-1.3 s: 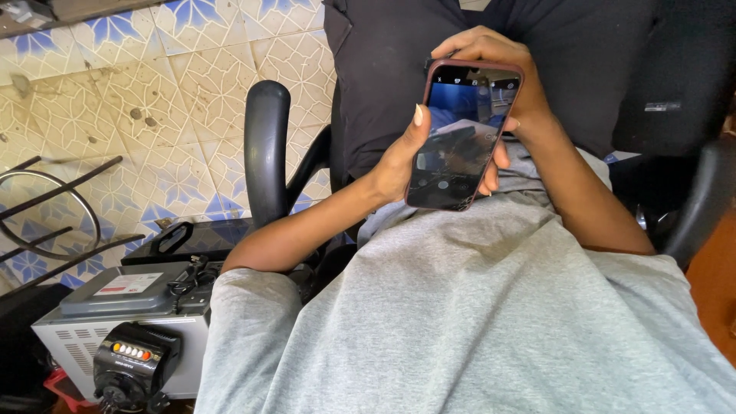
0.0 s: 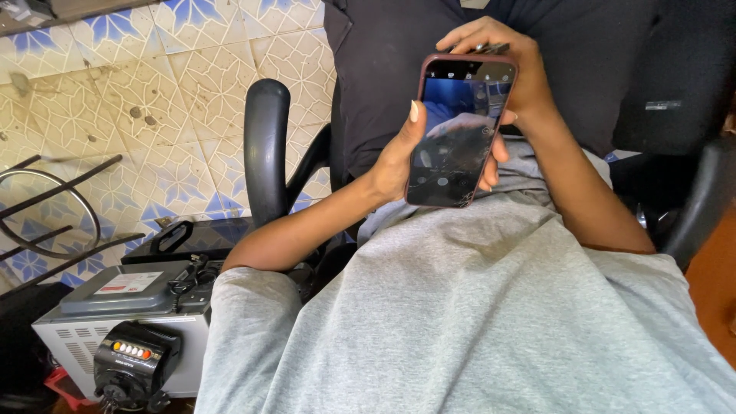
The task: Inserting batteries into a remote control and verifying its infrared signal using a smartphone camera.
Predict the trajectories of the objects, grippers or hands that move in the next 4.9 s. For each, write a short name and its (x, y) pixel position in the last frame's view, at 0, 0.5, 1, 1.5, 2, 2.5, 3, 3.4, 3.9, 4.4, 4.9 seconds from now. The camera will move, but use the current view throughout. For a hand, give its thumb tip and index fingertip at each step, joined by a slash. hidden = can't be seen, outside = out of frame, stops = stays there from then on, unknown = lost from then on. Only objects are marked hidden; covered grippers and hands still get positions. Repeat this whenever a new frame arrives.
smartphone in maroon case: (460, 130) (392, 82) (402, 83) (454, 119) stops
black remote control with tape strip: (489, 52) (473, 41) (473, 43) hidden hidden hidden hidden hidden hidden hidden hidden
left hand: (414, 104)/(511, 120) (333, 65)/(456, 45) (343, 65)/(467, 56) (400, 89)/(504, 108) (413, 91)/(509, 114) stops
right hand: (484, 103)/(453, 60) (463, 58)/(458, 24) (459, 57)/(447, 32) (454, 75)/(446, 48) (474, 96)/(440, 53) (480, 95)/(441, 52) (483, 98)/(441, 54) (496, 109)/(443, 51) (500, 112)/(442, 53) (496, 97)/(444, 47) (487, 93)/(443, 49)

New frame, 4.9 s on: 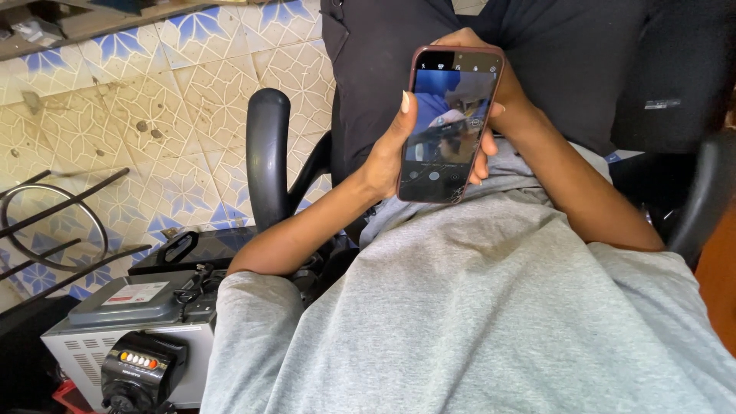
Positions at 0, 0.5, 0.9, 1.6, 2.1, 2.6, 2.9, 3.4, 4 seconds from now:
smartphone in maroon case: (450, 124) (450, 122) (449, 122) (447, 122) (408, 82) outside outside outside outside
black remote control with tape strip: hidden hidden hidden hidden (514, 18) (526, 9) (523, 19) (510, 15) outside
left hand: (408, 96)/(501, 112) (408, 94)/(502, 111) (407, 94)/(501, 111) (405, 95)/(500, 110) (358, 47)/(461, 56) outside outside outside outside
right hand: (478, 95)/(435, 55) (483, 102)/(437, 53) (474, 92)/(434, 57) (490, 110)/(434, 52) (485, 40)/(480, 18) (495, 43)/(499, 9) (494, 48)/(496, 18) (483, 46)/outside (485, 40)/(490, 3)

